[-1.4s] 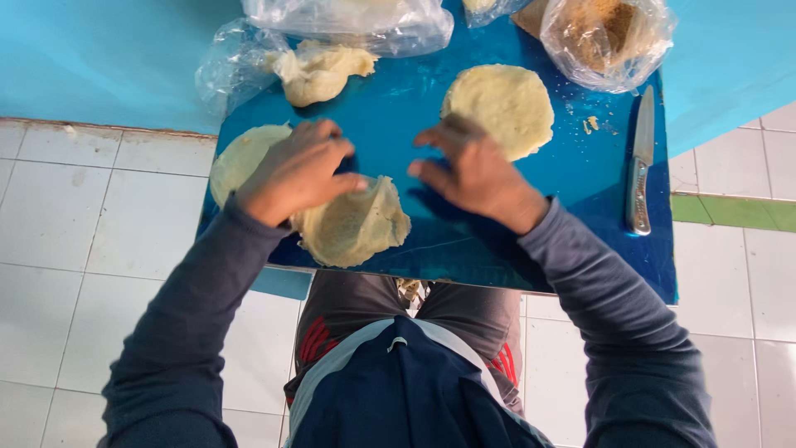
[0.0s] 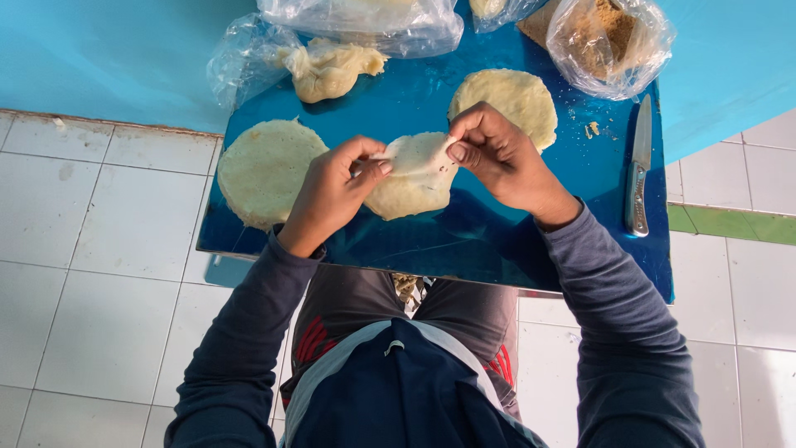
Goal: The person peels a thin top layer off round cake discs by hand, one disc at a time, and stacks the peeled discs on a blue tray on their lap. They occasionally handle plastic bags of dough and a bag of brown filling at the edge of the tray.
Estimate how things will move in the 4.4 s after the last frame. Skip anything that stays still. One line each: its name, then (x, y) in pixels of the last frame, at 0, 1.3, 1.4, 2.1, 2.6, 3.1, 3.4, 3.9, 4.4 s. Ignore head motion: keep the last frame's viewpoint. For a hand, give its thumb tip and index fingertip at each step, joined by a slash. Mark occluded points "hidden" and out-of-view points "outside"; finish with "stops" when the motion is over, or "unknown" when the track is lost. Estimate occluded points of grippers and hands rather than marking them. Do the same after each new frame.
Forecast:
thin round pastry sheet: (412, 172) (499, 89) (492, 88) (493, 48) (522, 61) (528, 65) (561, 30) (684, 10) (638, 59)
thin round pastry sheet: (409, 179) (486, 103) (478, 103) (451, 70) (464, 94) (426, 91) (415, 101) (432, 138) (418, 140)
left hand: (391, 165)/(386, 153) (444, 86)/(471, 66) (442, 97)/(466, 72) (423, 49)/(428, 39) (448, 91)/(456, 79) (395, 102)/(381, 86) (367, 107)/(357, 90) (408, 132)/(416, 108) (583, 100)/outside
right hand: (454, 152)/(455, 143) (501, 63)/(500, 49) (496, 58)/(493, 48) (519, 69)/(517, 55) (561, 19)/(546, 7) (547, 47)/(568, 11) (601, 15)/outside outside (618, 74)/(597, 52)

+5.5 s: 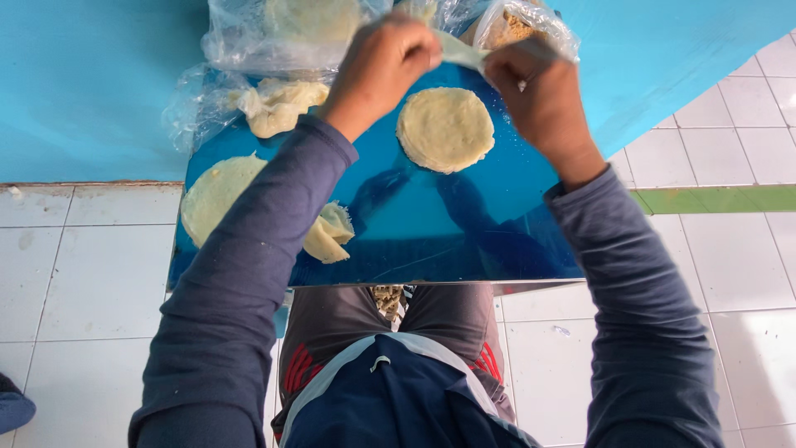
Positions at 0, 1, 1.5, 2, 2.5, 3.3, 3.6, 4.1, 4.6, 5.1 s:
thin round pastry sheet: (460, 52) (443, 130) (421, 134) (421, 134) (421, 134) hidden hidden hidden hidden hidden
thin round pastry sheet: (328, 233) (328, 233) (328, 233) (313, 239) (373, 189) (438, 160) (441, 149) (440, 155) (438, 158) hidden
stack of round pastry sheets: (445, 129) (445, 129) (445, 129) (445, 129) (445, 129) (445, 129) (445, 129) (445, 129) (438, 161) (440, 158)
left hand: (432, 59)/(427, 59) (417, 169)/(413, 164) (315, 203)/(307, 186) (324, 211)/(308, 198) (352, 189)/(343, 159) (414, 136)/(407, 124) (418, 127)/(410, 119) (412, 135)/(402, 126) (418, 147)/(390, 135) (432, 149)/(409, 122)
right hand: (490, 75)/(493, 67) (458, 180)/(464, 162) (419, 186)/(422, 176) (339, 237)/(335, 210) (404, 169)/(408, 165) (463, 130)/(466, 131) (463, 116)/(465, 117) (464, 129)/(468, 118) (454, 145)/(476, 126) (449, 146)/(472, 120)

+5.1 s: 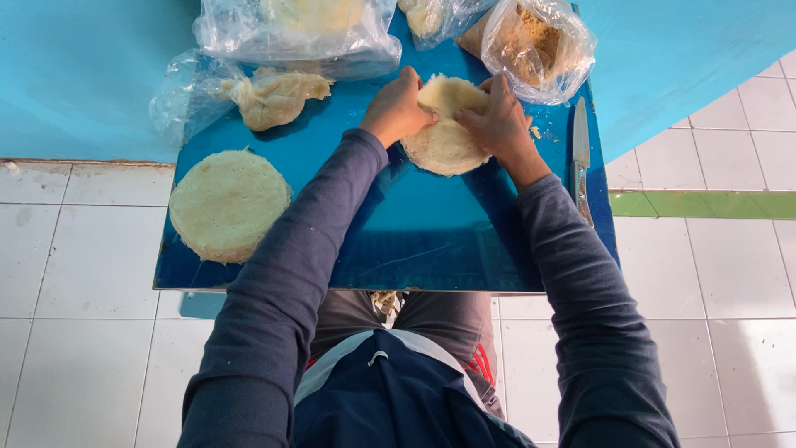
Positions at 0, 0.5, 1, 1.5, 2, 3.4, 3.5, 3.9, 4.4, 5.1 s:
stack of round pastry sheets: (448, 127) (448, 126) (339, 142) (146, 226) (197, 202) (224, 198) stops
large clear plastic bag of pastry sheets: (300, 31) (300, 31) (300, 31) (300, 31) (300, 31) (300, 31) (300, 31) outside outside outside
left hand: (439, 118)/(416, 89) (441, 125)/(438, 82) (340, 144)/(328, 110) (163, 216)/(173, 192) (191, 172)/(195, 167) (191, 52)/(142, 13) (216, 41)/(162, 3) outside (234, 21)/outside outside
right hand: (458, 116)/(483, 89) (458, 119)/(465, 102) (384, 133)/(387, 105) (198, 193)/(190, 167) (211, 167)/(217, 148) (357, 55)/(391, 1) (359, 60)/(396, 9) (364, 24)/(385, 18) outside (298, 142)/(288, 112)

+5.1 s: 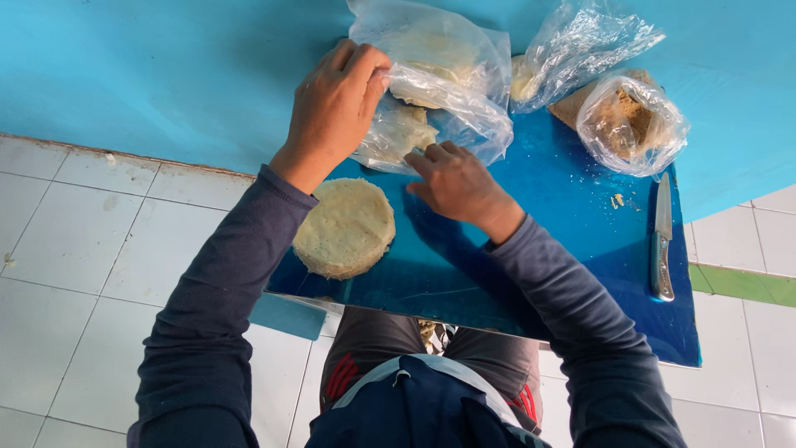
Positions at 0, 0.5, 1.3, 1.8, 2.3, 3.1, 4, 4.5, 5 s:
large clear plastic bag of pastry sheets: (433, 77) (430, 69) (434, 72) (436, 74) (432, 70) (437, 69) (473, 81) (544, 204) (550, 315)
left hand: (387, 73)/(379, 67) (388, 85)/(380, 81) (399, 84)/(391, 78) (398, 81)/(390, 75) (398, 79)/(389, 70) (402, 79)/(395, 70) (383, 25)/(392, 7) (416, 148)/(471, 139) (447, 273)/(464, 246)
right hand: (416, 186)/(412, 160) (401, 81)/(397, 66) (397, 81)/(394, 61) (398, 78)/(396, 54) (393, 72)/(392, 44) (395, 70)/(396, 36) (453, 46)/(451, 9) (546, 172)/(536, 144) (545, 321)/(575, 268)

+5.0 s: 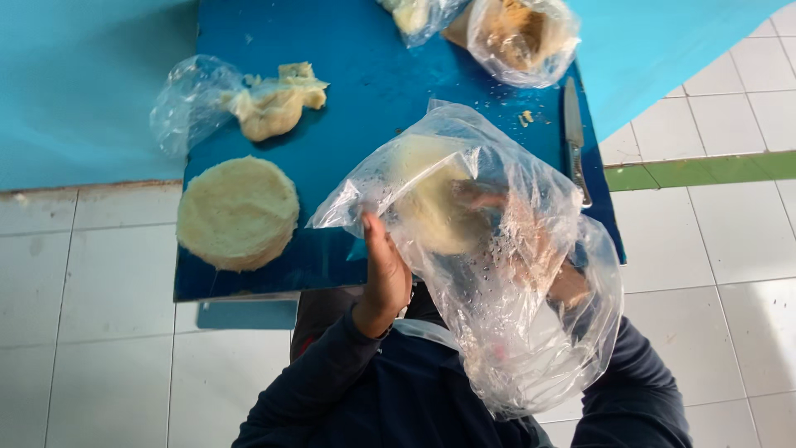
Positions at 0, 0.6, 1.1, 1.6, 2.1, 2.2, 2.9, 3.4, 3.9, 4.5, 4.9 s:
large clear plastic bag of pastry sheets: (473, 236) (474, 244) (475, 248) (477, 251) (479, 248) (483, 251) (484, 252) (469, 250) (467, 254) (460, 195) (442, 162)
stack of round pastry sheets: hidden hidden hidden hidden hidden hidden hidden hidden (496, 240) (511, 217) (511, 232)
left hand: (366, 222)/(385, 193) (362, 274)/(382, 254) (362, 300)/(392, 299) (419, 314)/(416, 267) (449, 293)/(457, 276) (454, 296)/(455, 271) (468, 298)/(466, 269) (443, 288)/(438, 259) (413, 275)/(423, 261) (396, 179)/(396, 174) (375, 141)/(336, 102)
right hand: (462, 243)/(477, 184) (449, 275)/(484, 241) (464, 281)/(482, 256) (464, 297)/(487, 249) (472, 296)/(494, 249) (479, 293)/(503, 246) (499, 304)/(488, 259) (492, 282)/(475, 264) (514, 291)/(508, 261) (528, 225)/(499, 205) (536, 272)/(521, 252)

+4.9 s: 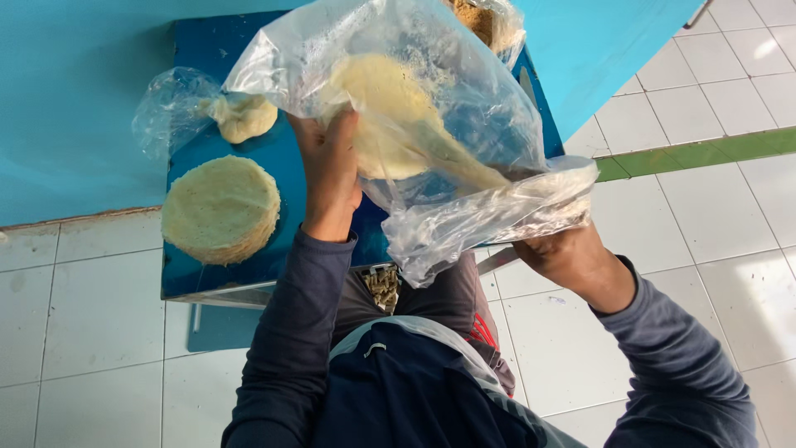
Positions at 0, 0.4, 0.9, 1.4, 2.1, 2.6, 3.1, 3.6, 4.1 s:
large clear plastic bag of pastry sheets: (413, 131) (328, 91) (156, 106) (325, 142) (335, 153) outside outside (251, 51) (197, 28)
stack of round pastry sheets: (479, 177) (453, 239) (410, 175) (393, 182) (393, 182) (393, 182) (393, 182) (393, 182) (421, 205)
left hand: (348, 115)/(308, 83) (204, 64)/(190, 40) (123, 135)/(140, 104) (235, 121)/(262, 103) (298, 160)/(284, 85) (189, 52)/outside outside (176, 51)/(146, 30) (400, 271)/(364, 227)
right hand: (513, 232)/(496, 211) (503, 231)/(511, 215) (431, 217)/(406, 195) (453, 47)/(387, 74) (495, 161)/(444, 37) (434, 30)/outside (331, 23)/(312, 20) (345, 68)/(313, 34) (467, 202)/(480, 166)

